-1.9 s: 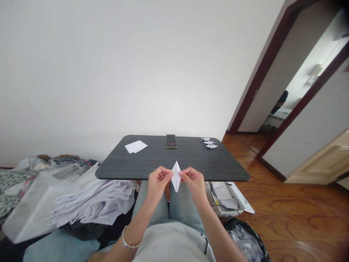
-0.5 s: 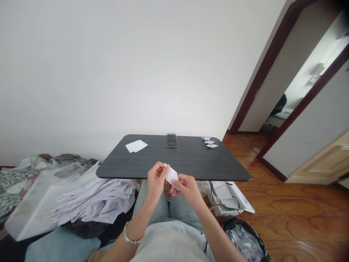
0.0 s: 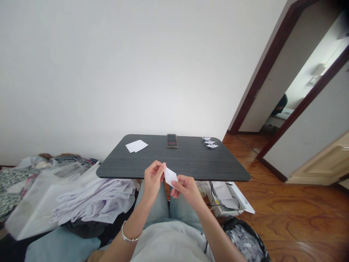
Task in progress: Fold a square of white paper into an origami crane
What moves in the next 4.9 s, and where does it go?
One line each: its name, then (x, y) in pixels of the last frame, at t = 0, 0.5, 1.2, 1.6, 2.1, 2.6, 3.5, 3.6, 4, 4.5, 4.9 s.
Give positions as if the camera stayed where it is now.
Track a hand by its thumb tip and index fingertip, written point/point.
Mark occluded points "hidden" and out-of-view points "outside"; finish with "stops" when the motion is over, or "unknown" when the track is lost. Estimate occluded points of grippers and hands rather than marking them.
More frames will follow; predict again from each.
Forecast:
left hand: (166, 164)/(166, 171) (168, 167)/(170, 169) (167, 166)/(168, 175) (165, 166)/(170, 171) (171, 169)/(166, 157) (171, 170)/(174, 167) (172, 173)/(175, 167) (172, 175)/(175, 167) (172, 179)/(176, 166) (174, 175)/(175, 171) (172, 174)/(176, 169)
right hand: (171, 181)/(173, 188) (173, 179)/(174, 187) (175, 177)/(177, 185) (178, 176)/(177, 187) (177, 176)/(177, 185) (179, 174)/(178, 183) (177, 177)/(175, 172) (178, 177)/(175, 172) (179, 176)/(176, 172) (180, 174)/(180, 170) (180, 177)/(178, 171)

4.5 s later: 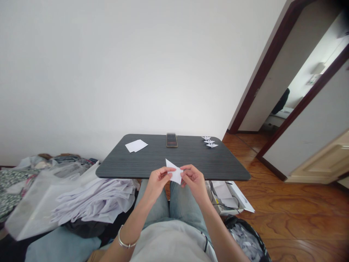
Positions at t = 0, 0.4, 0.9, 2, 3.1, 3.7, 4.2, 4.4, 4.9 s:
left hand: (174, 174)/(176, 171) (173, 174)/(176, 168) (173, 174)/(176, 168) (175, 175)/(177, 167) (178, 180)/(178, 168) (181, 187)/(181, 168) (177, 180)/(181, 168) (175, 175)/(179, 165) (176, 177)/(178, 164)
right hand: (181, 173)/(180, 170) (181, 177)/(178, 171) (181, 177)/(179, 171) (180, 182)/(179, 169) (183, 175)/(179, 171) (182, 178)/(177, 174) (181, 174)/(179, 172) stops

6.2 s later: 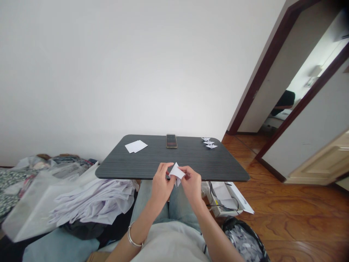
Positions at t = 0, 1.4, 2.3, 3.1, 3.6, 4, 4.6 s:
right hand: (180, 174)/(177, 170) (179, 172)/(177, 171) (180, 174)/(177, 172) (185, 169)/(181, 171) (182, 171)/(181, 177) (181, 172)/(178, 177) (178, 173)/(178, 176)

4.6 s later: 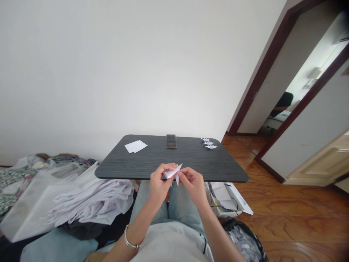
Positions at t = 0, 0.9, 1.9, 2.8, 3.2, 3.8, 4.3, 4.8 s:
left hand: (176, 172)/(175, 172) (178, 179)/(182, 176) (177, 176)/(178, 176) (174, 174)/(174, 165) (173, 171)/(176, 166) (174, 172)/(176, 173) (175, 171)/(177, 170) (176, 173)/(178, 174)
right hand: (179, 173)/(178, 177) (180, 172)/(180, 177) (178, 173)/(178, 175) (181, 172)/(182, 176) (180, 172)/(181, 176) (181, 172)/(179, 173) (180, 171)/(179, 169) (181, 171)/(180, 169)

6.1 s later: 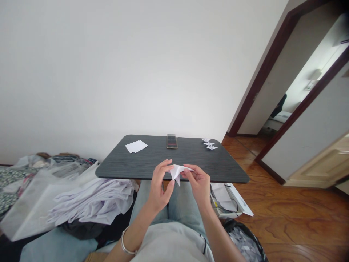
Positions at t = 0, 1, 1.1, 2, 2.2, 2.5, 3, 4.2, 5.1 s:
partly folded white origami paper: (177, 172) (177, 171) (177, 171) (178, 178) (179, 178) (178, 178) (178, 177) (181, 183) (176, 174)
left hand: (172, 180)/(175, 169) (176, 175)/(174, 169) (175, 175)/(175, 168) (176, 173)/(178, 173) (176, 174)/(178, 173) (178, 175)/(178, 173) (177, 174)/(176, 174) (179, 176)/(178, 179) (173, 172)/(172, 172)
right hand: (185, 170)/(184, 166) (181, 174)/(180, 169) (181, 174)/(179, 169) (184, 174)/(179, 173) (184, 174)/(180, 173) (184, 174)/(180, 173) (180, 176)/(179, 174) (182, 172)/(179, 174) (179, 172)/(183, 167)

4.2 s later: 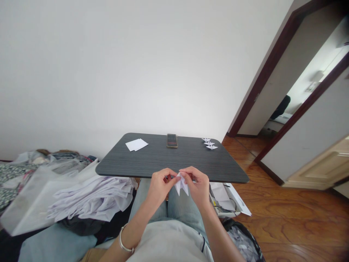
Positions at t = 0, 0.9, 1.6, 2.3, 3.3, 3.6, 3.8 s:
partly folded white origami paper: (181, 183) (177, 174) (174, 171) (173, 169) stops
left hand: (179, 177)/(178, 179) (173, 172)/(173, 172) (169, 171)/(170, 170) (168, 171)/(170, 172) (171, 169)/(171, 165) (170, 170)/(171, 167) (170, 170)/(170, 168)
right hand: (182, 172)/(180, 174) (180, 173)/(183, 168) (178, 173)/(179, 182) (173, 177)/(173, 182) (174, 176)/(175, 184) (174, 176)/(176, 183) (176, 175)/(177, 176)

